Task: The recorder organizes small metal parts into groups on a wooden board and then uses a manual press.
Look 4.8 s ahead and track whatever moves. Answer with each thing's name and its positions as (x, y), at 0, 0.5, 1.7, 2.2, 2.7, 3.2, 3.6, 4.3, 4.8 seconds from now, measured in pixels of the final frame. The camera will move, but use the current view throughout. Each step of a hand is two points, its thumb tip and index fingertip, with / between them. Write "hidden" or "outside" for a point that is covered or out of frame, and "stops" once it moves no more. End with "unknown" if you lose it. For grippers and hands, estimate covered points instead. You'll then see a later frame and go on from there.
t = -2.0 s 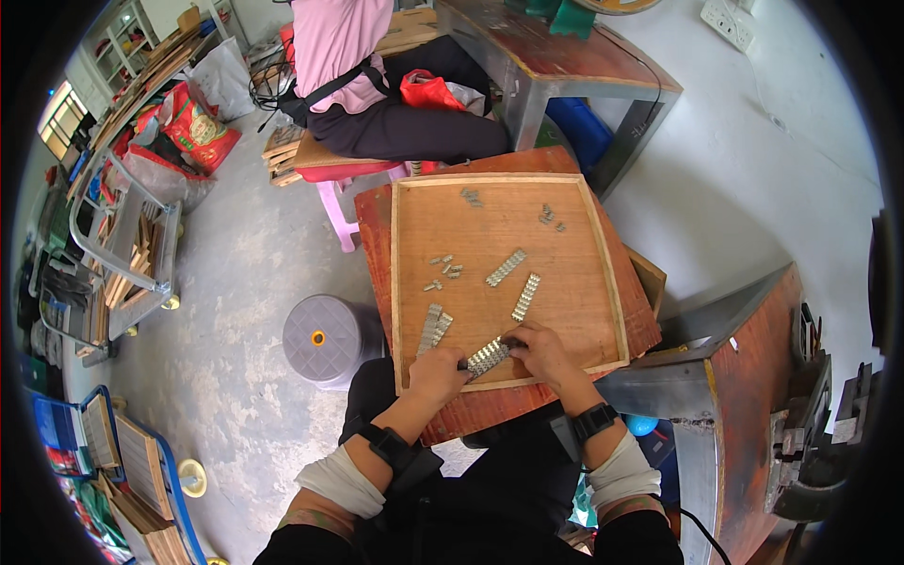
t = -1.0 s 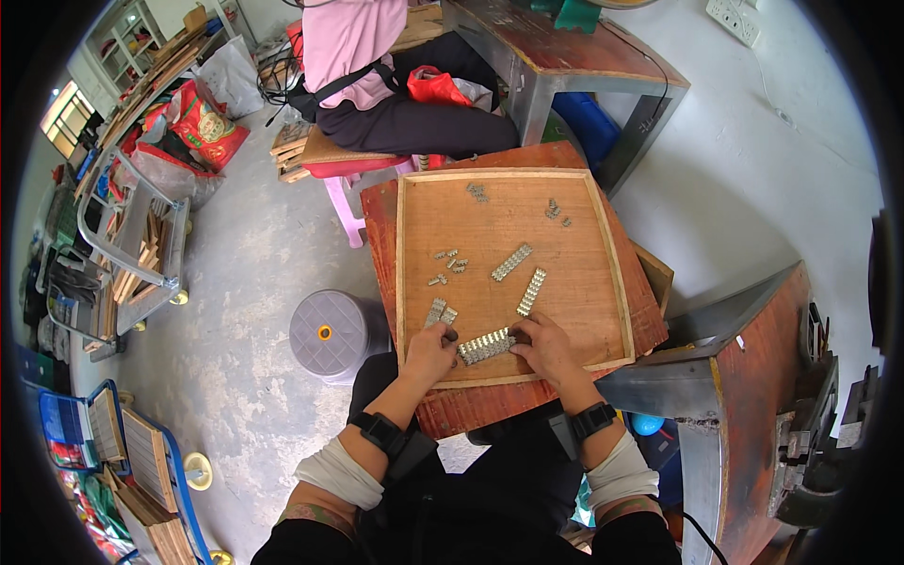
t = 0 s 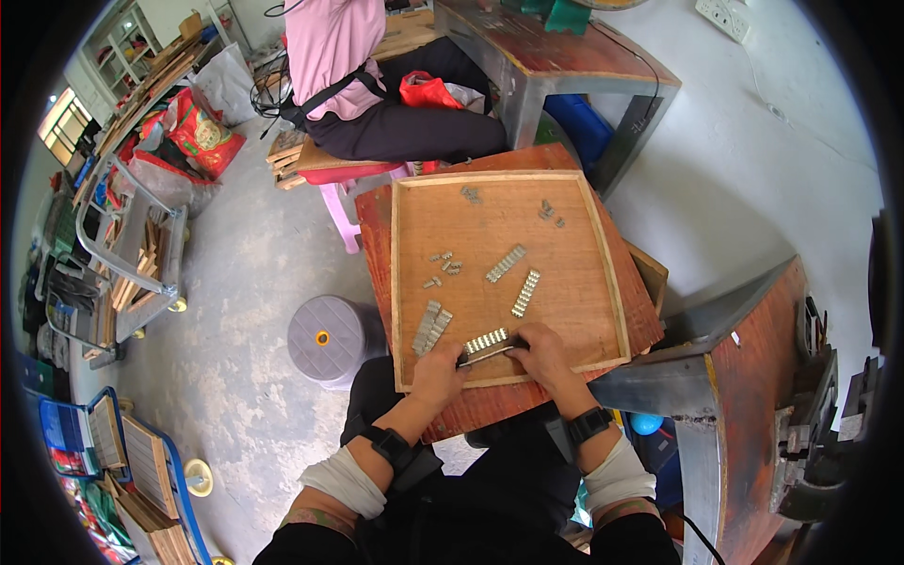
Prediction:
metal watch band: (489, 352) (487, 349) (478, 367) (477, 359) (403, 329) (398, 336) (443, 351) (471, 357) (468, 348)
metal watch band: (486, 339) (486, 339) (486, 339) (486, 339) (474, 337) (463, 312) stops
left hand: (467, 367)/(459, 360) (466, 362)/(461, 354) (456, 376)/(449, 371) (469, 370)/(465, 362) (400, 331)/(403, 327) (393, 339)/(400, 329) (431, 352)/(440, 335) (458, 364)/(473, 351) (450, 356)/(466, 352)
right hand: (510, 354)/(516, 342) (509, 351)/(512, 339) (505, 369)/(506, 361) (520, 346)/(521, 340) (494, 351)/(497, 335) (525, 329)/(529, 325) (471, 356)/(470, 343) (481, 339)/(479, 321) (482, 333)/(481, 316)

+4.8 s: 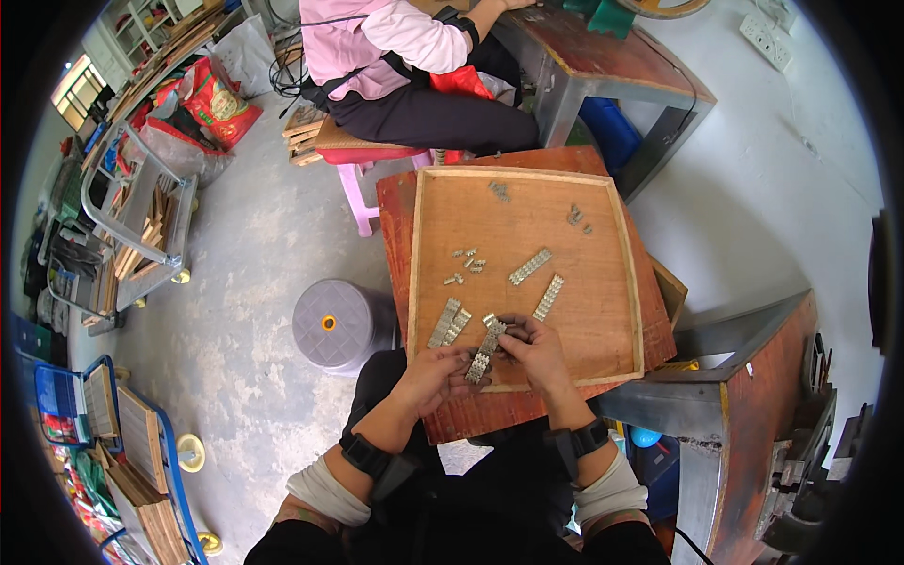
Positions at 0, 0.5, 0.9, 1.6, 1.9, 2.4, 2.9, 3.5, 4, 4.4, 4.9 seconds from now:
metal watch band: (484, 352) (476, 366) (489, 343) (513, 337) (515, 328) (509, 328) (521, 350) stops
metal watch band: (496, 324) (496, 324) (496, 324) (496, 324) (504, 322) (514, 318) (524, 340) stops
metal watch band: (548, 298) (548, 298) (548, 298) (548, 298) (548, 298) (548, 298) (548, 298) (549, 306) (535, 324) (518, 347) (513, 342)
left hand: (466, 358)/(481, 355) (476, 356)/(478, 352) (478, 343)/(480, 345) (488, 332)/(497, 322) (493, 332)/(493, 327) (482, 324)/(496, 311) (496, 359)/(498, 345) (528, 322)/(529, 306) (511, 316)/(518, 314) (490, 347)/(498, 340) (492, 356)/(484, 346)
right hand: (500, 337)/(499, 319) (482, 366)/(491, 345) (496, 365)/(500, 343) (514, 351)/(521, 338) (525, 345)/(526, 329) (530, 347)/(529, 324) (556, 330)/(554, 314) (557, 316)/(556, 300) (559, 327)/(550, 316) (544, 353)/(538, 339) (541, 301)/(544, 289)

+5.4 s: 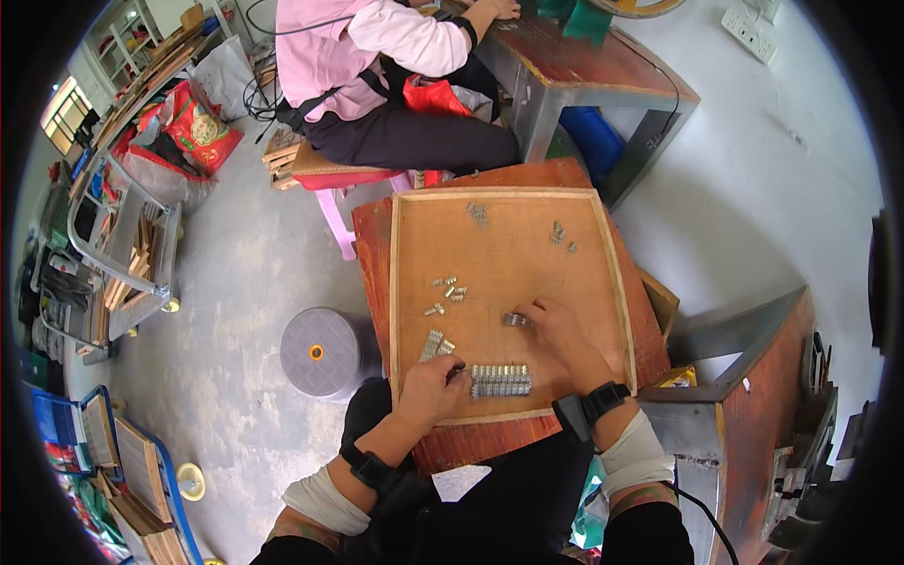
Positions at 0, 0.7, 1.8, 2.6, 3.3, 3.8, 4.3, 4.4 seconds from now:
metal watch band: (517, 319) (491, 384) hidden hidden hidden hidden hidden hidden
stack of metal watch bands: hidden (492, 385) (497, 375) (500, 374) (506, 344) (505, 363) hidden hidden
small bunch of metal watch bands: (436, 347) (430, 362) (440, 354) (460, 361) (374, 422) (357, 338) (207, 381) (174, 355)
left hand: (464, 375)/(459, 366) (432, 395)/(429, 385) (438, 369)/(428, 346) (451, 369)/(444, 357) (369, 387)/(385, 379) (364, 328)/(380, 338) (260, 359)/(267, 371) (236, 331)/(244, 343)
right hand: (525, 327)/(521, 315) (502, 400)/(507, 370) (505, 385)/(504, 367) (500, 382)/(504, 364) (504, 356)/(514, 343) (505, 372)/(516, 359) (546, 459)/(527, 471) (541, 460)/(520, 473)

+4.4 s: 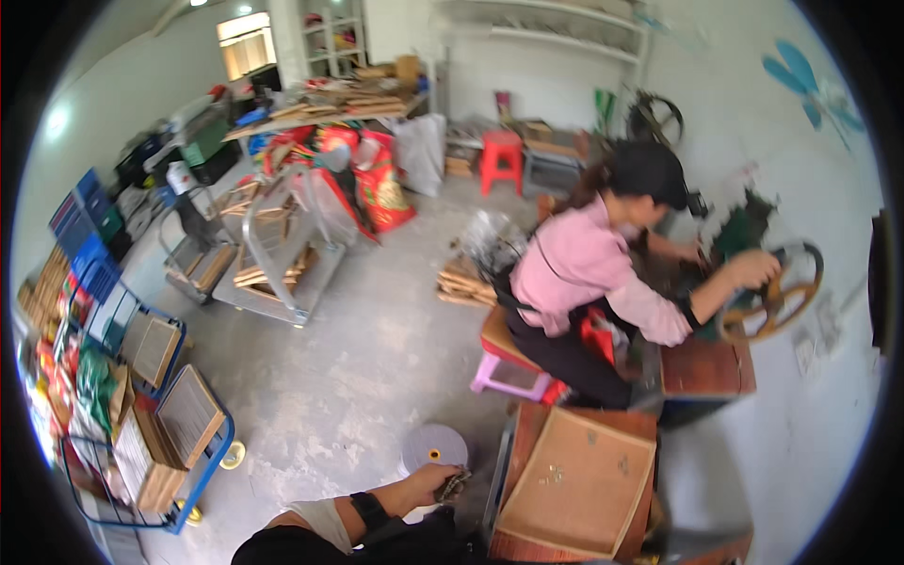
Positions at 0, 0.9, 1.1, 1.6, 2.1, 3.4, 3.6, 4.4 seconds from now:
stack of metal watch bands: hidden hidden (316, 399) (240, 311) (196, 263) (156, 194) (149, 207) (136, 211)
small bunch of metal watch bands: (452, 487) (236, 411) (181, 396) (146, 347) (127, 324) (115, 250) (115, 242) (113, 239)
left hand: (458, 468)/(462, 477) (235, 391)/(244, 403) (178, 381)/(186, 387) (142, 339)/(147, 342) (123, 322)/(125, 323) (114, 248)/(116, 246) (115, 240)/(116, 240) (112, 237)/(113, 236)
right hand: (558, 562)/(546, 564) (362, 433)/(360, 451) (316, 384)/(316, 400) (237, 303)/(239, 313) (194, 257)/(193, 264) (158, 188)/(157, 191) (151, 201)/(150, 205) (138, 208)/(136, 211)

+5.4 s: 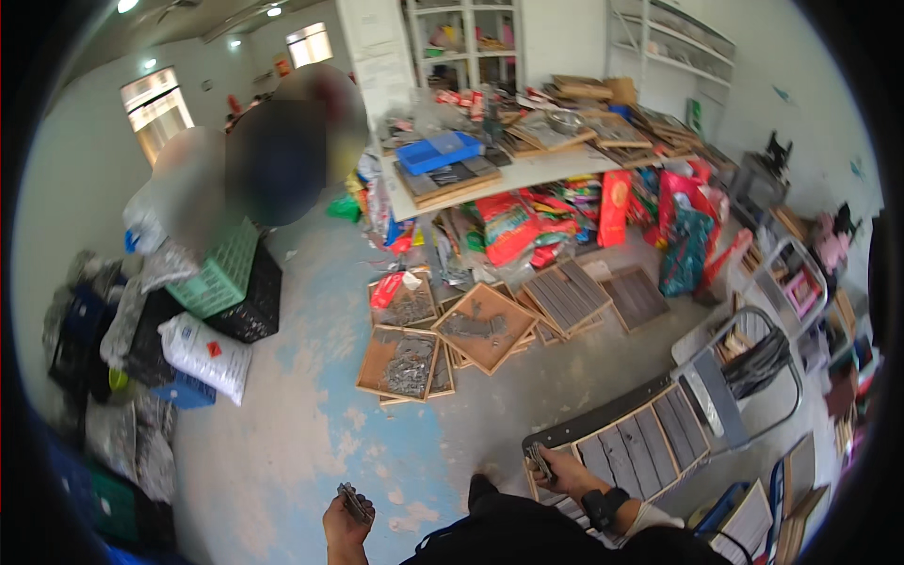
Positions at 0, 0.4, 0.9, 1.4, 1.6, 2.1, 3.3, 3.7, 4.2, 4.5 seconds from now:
stack of metal watch bands: (541, 463) (560, 380) (589, 325) (577, 265) (562, 224) (538, 169) (558, 169) stops
small bunch of metal watch bands: (355, 503) (387, 374) (479, 248) (497, 233) (477, 212) (501, 189) (540, 168) stops
left hand: (342, 491)/(349, 487) (378, 364)/(387, 364) (481, 243)/(483, 246) (497, 233)/(498, 235) (479, 214)/(479, 216) (498, 198)/(497, 194) (519, 179)/(516, 170) (461, 195)/(450, 185) (473, 193)/(457, 188) (473, 192)/(458, 187)
right hand: (540, 446)/(533, 456) (566, 368)/(555, 375) (595, 318)/(585, 322) (577, 257)/(574, 265) (560, 216)/(560, 225) (539, 172)/(542, 168) (552, 172)/(556, 166) (528, 171)/(527, 165) (497, 174)/(493, 161) (498, 174)/(494, 161)

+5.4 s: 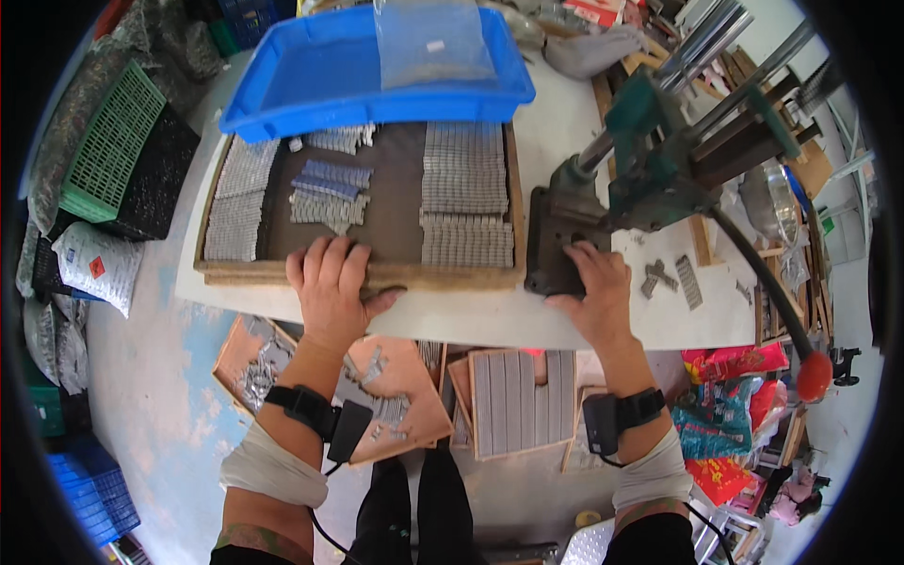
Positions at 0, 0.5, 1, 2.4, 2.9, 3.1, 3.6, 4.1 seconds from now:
small bunch of metal watch bands: (657, 278) (657, 278) (657, 278) (572, 479) (481, 515) (475, 501) (493, 453) (498, 448)
left hand: (403, 294)/(362, 249) (401, 284)/(364, 241) (394, 282)/(364, 244) (573, 492)/(576, 483) (478, 519)/(482, 508) (473, 508)/(477, 496) (495, 479)/(499, 453) (495, 504)/(508, 459)
right hand: (554, 305)/(570, 251) (591, 338)/(607, 314) (652, 351)/(655, 341) (606, 400)/(605, 378) (589, 238)/(595, 212) (593, 250)/(596, 230) (601, 269)/(611, 246) (539, 456)/(521, 444)

